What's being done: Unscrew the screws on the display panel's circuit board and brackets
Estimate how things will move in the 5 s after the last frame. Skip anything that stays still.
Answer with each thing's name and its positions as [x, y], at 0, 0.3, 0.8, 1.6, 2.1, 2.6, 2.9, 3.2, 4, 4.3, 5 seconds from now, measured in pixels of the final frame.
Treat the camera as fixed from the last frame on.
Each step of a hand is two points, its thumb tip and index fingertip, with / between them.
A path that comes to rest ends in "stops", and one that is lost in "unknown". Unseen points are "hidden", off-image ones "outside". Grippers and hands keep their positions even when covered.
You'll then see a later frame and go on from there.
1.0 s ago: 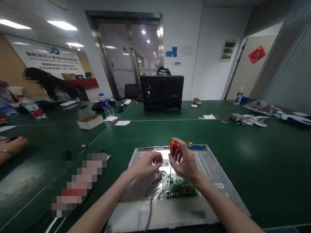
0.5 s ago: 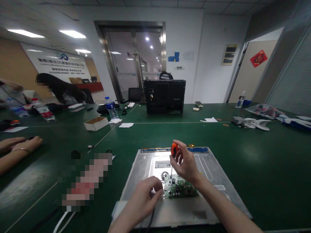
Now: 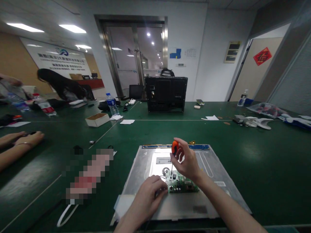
orange-handled screwdriver: [174, 153] [174, 154] [172, 155] [173, 156] [173, 155] [172, 159] stops
right hand: [173, 155]/[173, 141] [172, 156]/[172, 141] [170, 158]/[170, 143] [171, 158]/[170, 144] [171, 158]/[170, 144] [171, 163]/[169, 147] stops

